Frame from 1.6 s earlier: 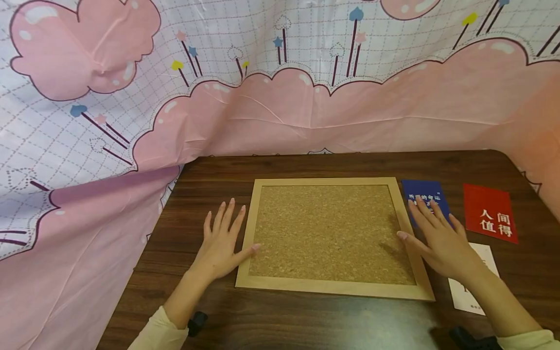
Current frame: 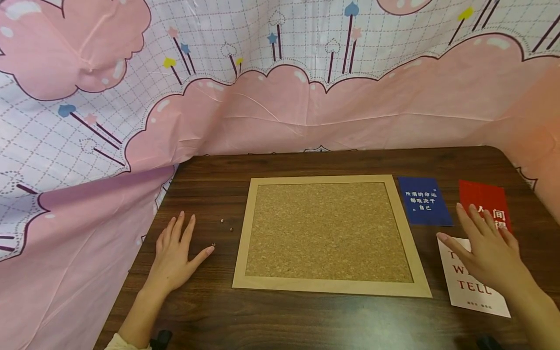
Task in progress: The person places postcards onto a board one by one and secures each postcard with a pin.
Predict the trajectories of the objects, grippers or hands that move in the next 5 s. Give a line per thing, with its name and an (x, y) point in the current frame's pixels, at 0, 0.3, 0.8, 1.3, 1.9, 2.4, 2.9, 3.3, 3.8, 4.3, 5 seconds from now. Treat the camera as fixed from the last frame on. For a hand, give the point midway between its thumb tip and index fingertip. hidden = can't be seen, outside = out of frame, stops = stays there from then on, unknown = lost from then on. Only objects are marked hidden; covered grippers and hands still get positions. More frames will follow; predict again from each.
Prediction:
left hand: (209, 230) (210, 232) (212, 235) (212, 237) (217, 240) (235, 251) (246, 261) (250, 263) stops
right hand: (448, 218) (451, 223) (452, 234) (455, 243) (462, 245) (463, 248) (462, 250) (460, 253) (459, 255) (459, 256) (463, 252)

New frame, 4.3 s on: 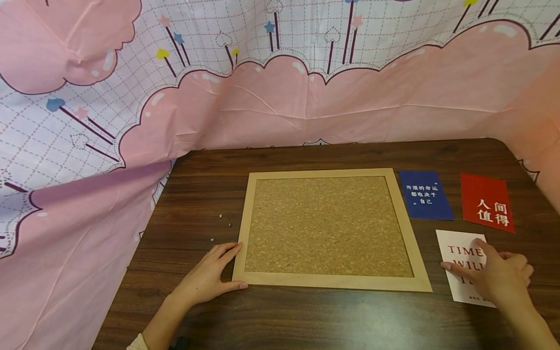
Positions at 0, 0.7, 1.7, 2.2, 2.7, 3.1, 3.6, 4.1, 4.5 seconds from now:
white "TIME WILL TELL" postcard: (473, 268) (471, 266) (456, 221) (440, 191) (410, 186) (382, 192) (369, 198) stops
right hand: (460, 250) (464, 247) (453, 204) (439, 175) (409, 170) (385, 177) (372, 185) (368, 190) (368, 191)

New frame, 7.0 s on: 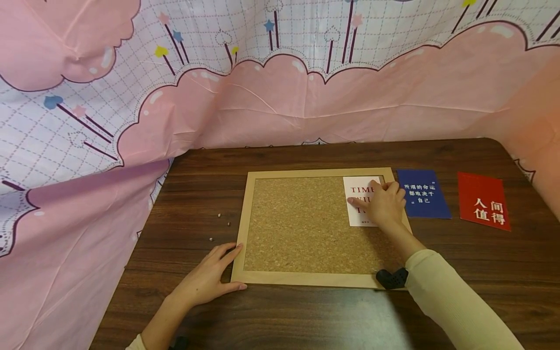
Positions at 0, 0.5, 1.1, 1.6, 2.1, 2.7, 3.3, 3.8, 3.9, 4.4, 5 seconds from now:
left hand: (249, 262) (250, 263) (245, 260) (243, 259) (227, 246) (205, 235) (208, 237) (211, 237) (212, 236) stops
right hand: (363, 191) (366, 180) (378, 174) (385, 182) (385, 193) (384, 203) (381, 210) stops

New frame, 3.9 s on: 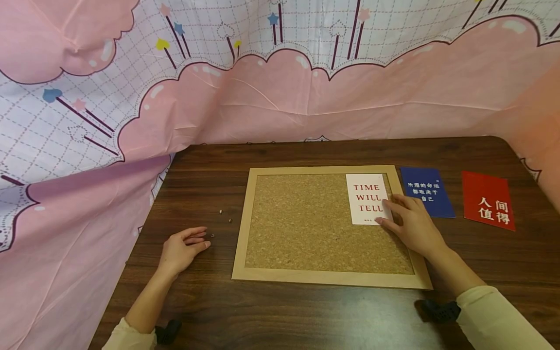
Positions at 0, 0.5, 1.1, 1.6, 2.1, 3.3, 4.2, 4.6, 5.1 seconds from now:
small metal pin: (213, 235) (213, 235) (213, 235) (213, 235) (214, 234) (225, 200) (263, 158) (289, 147) (323, 145)
left hand: (213, 233) (215, 232) (218, 233) (219, 233) (219, 232) (229, 200) (267, 159) (293, 149) (326, 147)

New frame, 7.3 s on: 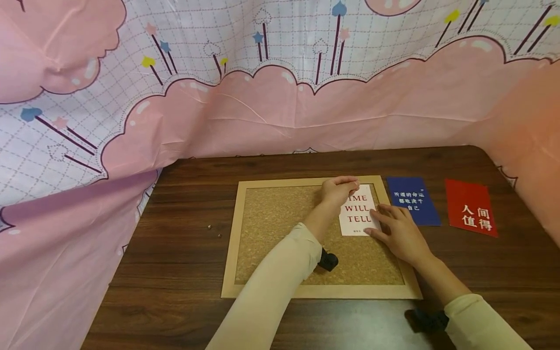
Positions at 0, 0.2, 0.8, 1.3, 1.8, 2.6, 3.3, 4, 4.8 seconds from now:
left hand: (360, 180) (365, 182) (370, 184) stops

